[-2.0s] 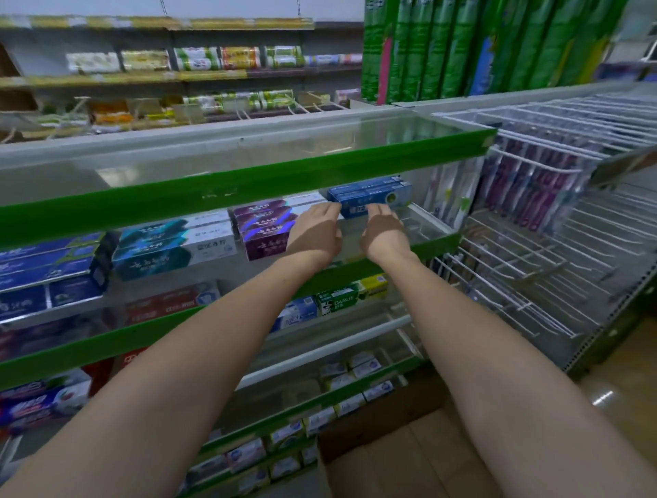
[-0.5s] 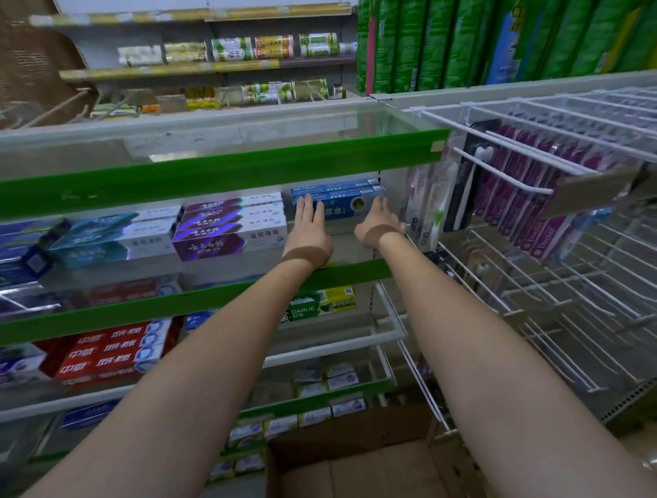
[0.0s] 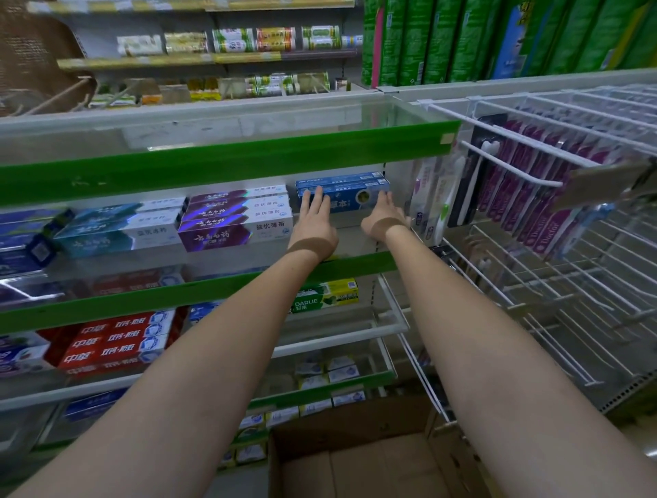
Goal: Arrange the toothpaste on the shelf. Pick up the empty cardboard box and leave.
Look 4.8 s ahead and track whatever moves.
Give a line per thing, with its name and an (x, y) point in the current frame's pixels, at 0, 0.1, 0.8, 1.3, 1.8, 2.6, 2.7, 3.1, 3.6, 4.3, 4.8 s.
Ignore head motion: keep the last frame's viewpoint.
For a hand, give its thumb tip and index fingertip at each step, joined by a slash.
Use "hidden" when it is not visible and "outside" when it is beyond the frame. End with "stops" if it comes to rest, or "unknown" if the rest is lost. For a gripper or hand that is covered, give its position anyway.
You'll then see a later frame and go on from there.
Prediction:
blue toothpaste box: (345, 196) (345, 197) (331, 201) (331, 201) hidden hidden hidden hidden hidden hidden hidden
empty open cardboard box: (370, 458) (370, 458) (370, 458) (370, 458) (370, 458) (370, 458) (364, 489) (365, 491) outside outside outside
left hand: (323, 224)/(323, 192) (324, 224)/(325, 194) (391, 278)/(397, 281) (368, 439)/(377, 433) (330, 473)/(342, 449) (313, 449)/(324, 431) (311, 448)/(325, 431) (310, 444)/(328, 421) (341, 461)/(350, 431) outside outside
right hand: (371, 222)/(385, 189) (374, 221)/(385, 189) (428, 287)/(426, 281) (408, 496)/(411, 488) outside outside outside outside outside outside outside

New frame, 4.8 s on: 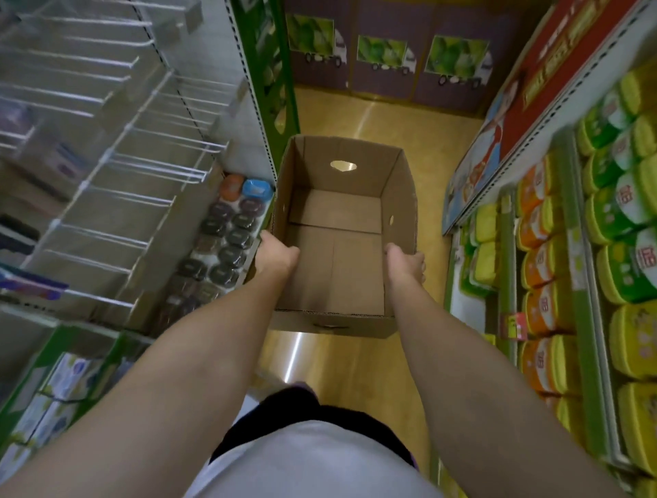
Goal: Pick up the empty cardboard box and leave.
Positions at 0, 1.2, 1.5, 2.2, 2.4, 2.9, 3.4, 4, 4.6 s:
empty open cardboard box: (339, 238) (373, 25) (347, 6) outside outside outside outside outside outside
left hand: (292, 250)/(266, 238) (356, 10)/(337, 16) outside outside outside outside outside outside outside
right hand: (388, 246)/(415, 252) outside/(426, 7) outside outside outside outside outside outside outside

